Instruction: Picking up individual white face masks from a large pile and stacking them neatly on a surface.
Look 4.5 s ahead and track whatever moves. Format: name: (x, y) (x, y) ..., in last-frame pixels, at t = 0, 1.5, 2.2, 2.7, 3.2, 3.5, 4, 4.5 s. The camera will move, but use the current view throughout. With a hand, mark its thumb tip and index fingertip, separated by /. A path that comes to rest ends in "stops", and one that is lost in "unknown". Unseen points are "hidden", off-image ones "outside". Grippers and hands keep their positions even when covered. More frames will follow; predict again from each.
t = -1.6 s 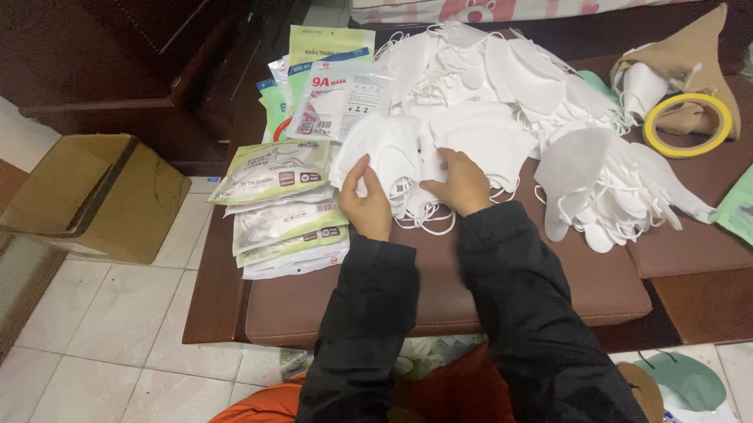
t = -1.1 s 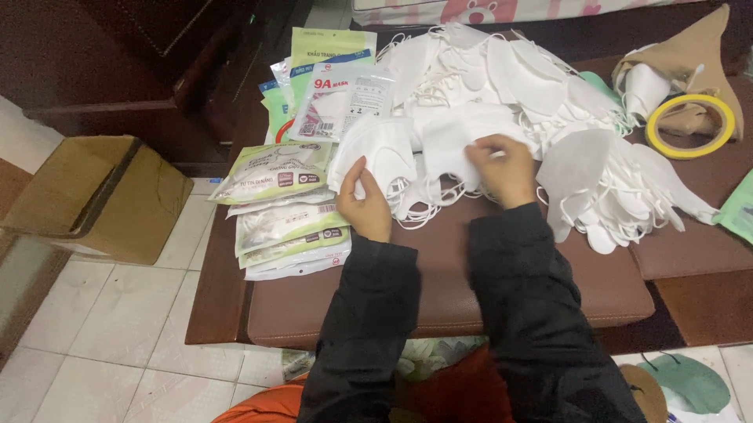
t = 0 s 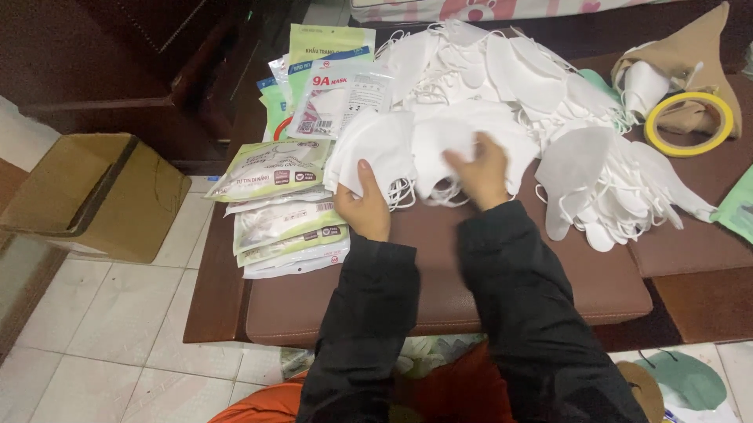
stack of white face masks: (374, 150) (414, 164) (406, 169) (408, 169) (411, 166) (411, 167) (411, 167) (405, 172)
white face mask: hidden hidden hidden hidden hidden hidden (437, 148) (459, 133)
left hand: (366, 162)/(356, 158) (386, 167)/(382, 164) (375, 169)/(375, 166) (375, 166)/(381, 168) (375, 165)/(379, 164) (385, 160)/(384, 161) (380, 161)/(385, 161) (393, 170)/(384, 167)
right hand: (447, 151)/(477, 133) (447, 148)/(455, 151) (436, 161)/(444, 150) (439, 161)/(448, 159) (458, 140)/(469, 135) (440, 154)/(449, 146) (464, 135)/(467, 137) (497, 120)/(488, 123)

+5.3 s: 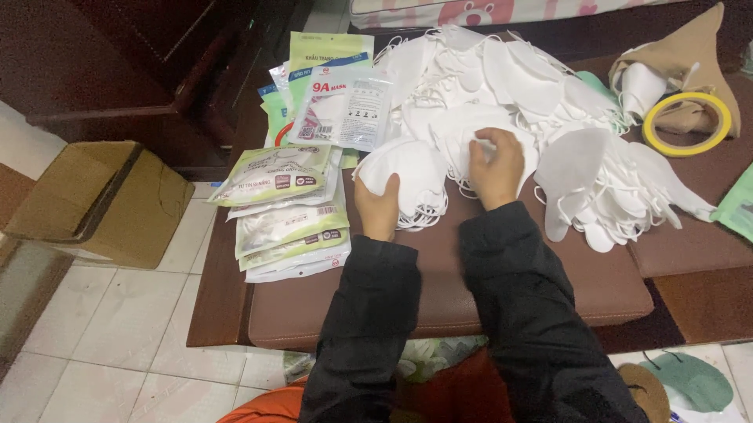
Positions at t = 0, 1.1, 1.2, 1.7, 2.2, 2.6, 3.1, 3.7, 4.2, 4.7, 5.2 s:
stack of white face masks: (404, 175) (409, 189) (409, 189) (410, 183) (406, 174) (410, 176) (411, 178) (411, 175) (397, 162) (390, 165) (397, 159)
white face mask: (473, 135) (421, 143) (413, 158) (421, 162) hidden hidden hidden hidden hidden hidden hidden
white face mask: hidden hidden hidden hidden hidden (478, 136) (478, 135) (416, 160) hidden hidden hidden
white face mask: hidden hidden hidden hidden hidden hidden hidden hidden (474, 133) (468, 142) (407, 147)
left hand: (399, 172)/(363, 164) (394, 164)/(386, 151) (383, 155)/(387, 148) (383, 169)/(389, 160) (387, 170)/(383, 161) (385, 174)/(358, 146) (387, 178)/(396, 161) (388, 169)/(383, 163) (368, 164)/(355, 150) (366, 170)/(370, 162) (383, 161)/(373, 156)
right hand: (475, 143)/(476, 135) (440, 161)/(432, 142) (425, 174)/(419, 156) (452, 145)/(439, 136) (393, 199)/(390, 175) (482, 156)/(515, 128) (512, 133)/(528, 115) (453, 154)/(452, 147) (412, 188)/(424, 150) (500, 138)/(504, 138) (437, 151)/(440, 152)

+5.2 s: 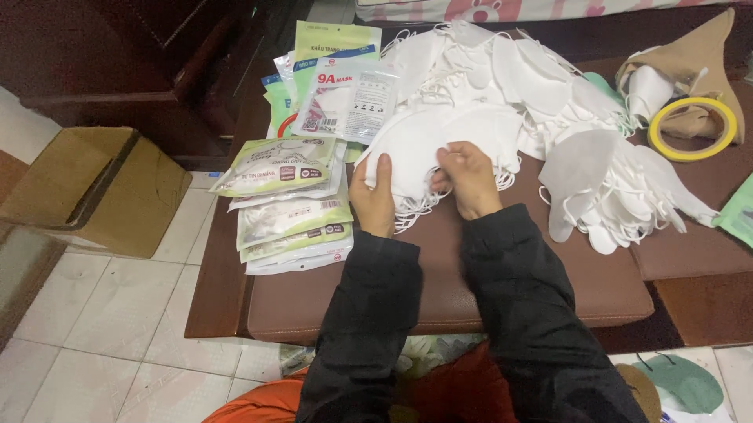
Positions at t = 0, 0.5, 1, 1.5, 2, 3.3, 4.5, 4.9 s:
stack of white face masks: (402, 155) (382, 149) (387, 152) (396, 167) (397, 169) (402, 165) (405, 170) (408, 170)
bunch of white face masks: hidden (471, 141) (483, 119) (481, 133) hidden hidden hidden hidden
left hand: (387, 157)/(377, 152) (365, 161)/(359, 150) (366, 162)/(359, 154) (377, 170)/(374, 159) (378, 166)/(374, 158) (392, 169)/(377, 160) (385, 166)/(379, 162) (385, 168)/(380, 166)
right hand: (442, 149)/(444, 150) (401, 191)/(413, 173) (503, 125)/(519, 110) (511, 130)/(533, 121) (483, 133)/(494, 109) (403, 195)/(400, 180) (449, 166)/(447, 149) (461, 165)/(463, 157)

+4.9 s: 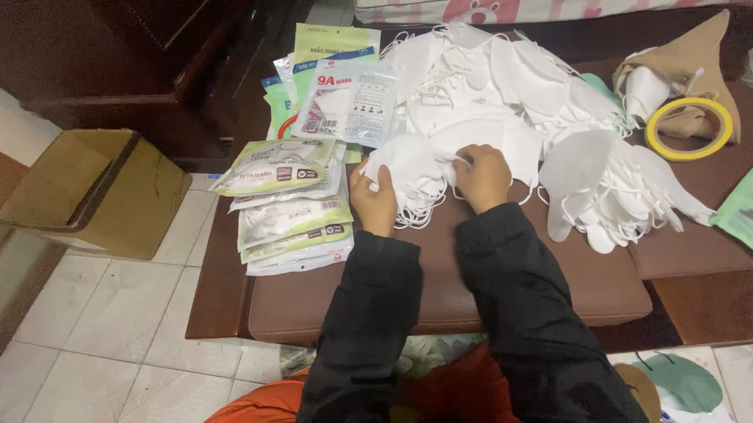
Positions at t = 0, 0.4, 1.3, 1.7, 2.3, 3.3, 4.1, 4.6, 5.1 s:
stack of white face masks: (407, 169) (406, 171) (406, 171) (401, 167) (427, 145) (460, 157) (445, 154) (436, 150) (431, 147)
left hand: (384, 167)/(379, 165) (390, 166)/(383, 162) (383, 162)/(379, 163) (388, 165)/(376, 163) (397, 149)/(397, 135) (440, 148)/(420, 144) (451, 153)/(426, 147) (433, 155)/(382, 120) (428, 163)/(427, 151)
right hand: (459, 164)/(461, 156) (460, 138)/(467, 134) (465, 134)/(462, 132) (415, 169)/(413, 169) (539, 125)/(528, 125) (511, 155)/(537, 128) (456, 142)/(468, 127) (450, 151)/(488, 113) (453, 147)/(475, 117)

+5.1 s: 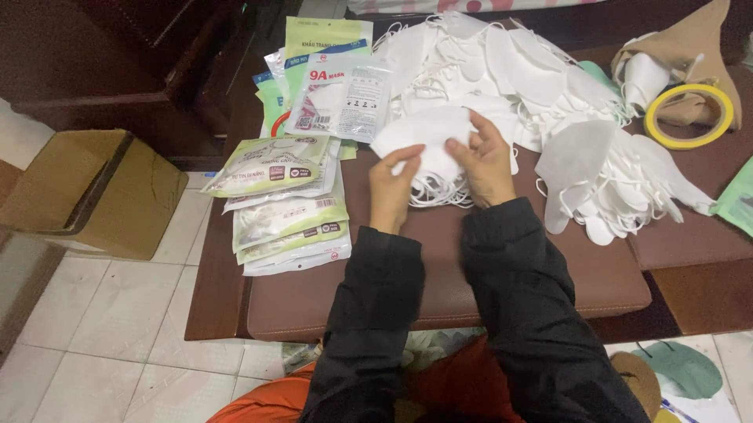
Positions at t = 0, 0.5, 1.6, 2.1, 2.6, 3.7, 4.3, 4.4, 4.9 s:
stack of white face masks: (424, 143) (387, 144) (379, 143) (390, 150) (397, 151) (408, 155) (387, 149) (384, 149) (403, 156)
white face mask: hidden (458, 143) (453, 120) (449, 152) hidden hidden hidden hidden hidden
white face mask: hidden hidden hidden hidden hidden hidden (454, 142) (455, 140) (420, 135)
left hand: (421, 159)/(420, 147) (382, 156)/(372, 140) (373, 153)/(369, 142) (365, 142)/(384, 144) (389, 157)/(350, 131) (384, 145)/(387, 146) (376, 161)/(378, 146) (372, 161)/(374, 145) (391, 147)/(385, 146)
right hand: (446, 143)/(468, 111) (458, 159)/(483, 131) (489, 123)/(496, 114) (473, 137)/(472, 127) (466, 146)/(483, 125) (448, 153)/(455, 148) (470, 147)/(480, 141) (485, 137)/(489, 135) (465, 139)/(465, 136)

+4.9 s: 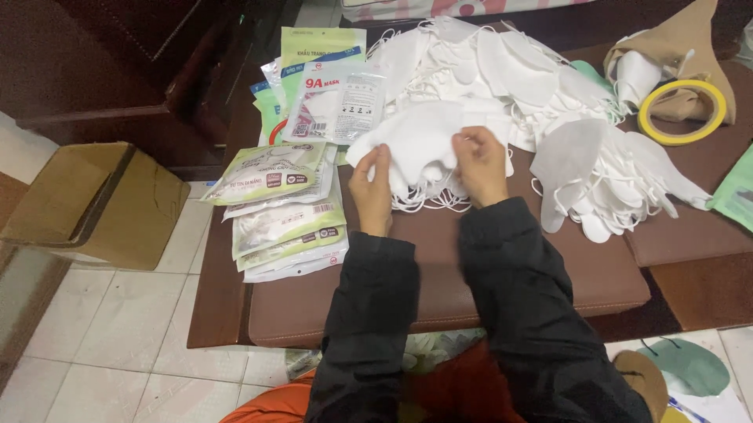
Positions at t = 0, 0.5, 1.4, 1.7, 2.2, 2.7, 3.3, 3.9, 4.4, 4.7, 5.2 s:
white face mask: hidden hidden hidden hidden hidden (467, 139) (466, 130) (423, 149) hidden hidden hidden
white face mask: hidden hidden hidden hidden hidden hidden hidden hidden (456, 136) (461, 120) hidden
left hand: (386, 149)/(380, 148) (382, 163)/(378, 144) (388, 161)/(345, 135) (381, 163)/(378, 148) (405, 157)/(393, 154) (381, 160)/(372, 143) (375, 161)/(374, 149) (388, 161)/(375, 153) (380, 164)/(380, 152) (381, 159)/(377, 150) (389, 162)/(373, 143)
right hand: (459, 139)/(459, 136) (466, 154)/(478, 143) (458, 163)/(476, 137) (478, 138)/(487, 135) (443, 142)/(456, 125) (463, 161)/(474, 138) (505, 116)/(509, 116) (467, 132)/(482, 118) (494, 125)/(496, 121) (504, 120)/(510, 117) (471, 132)/(480, 122)

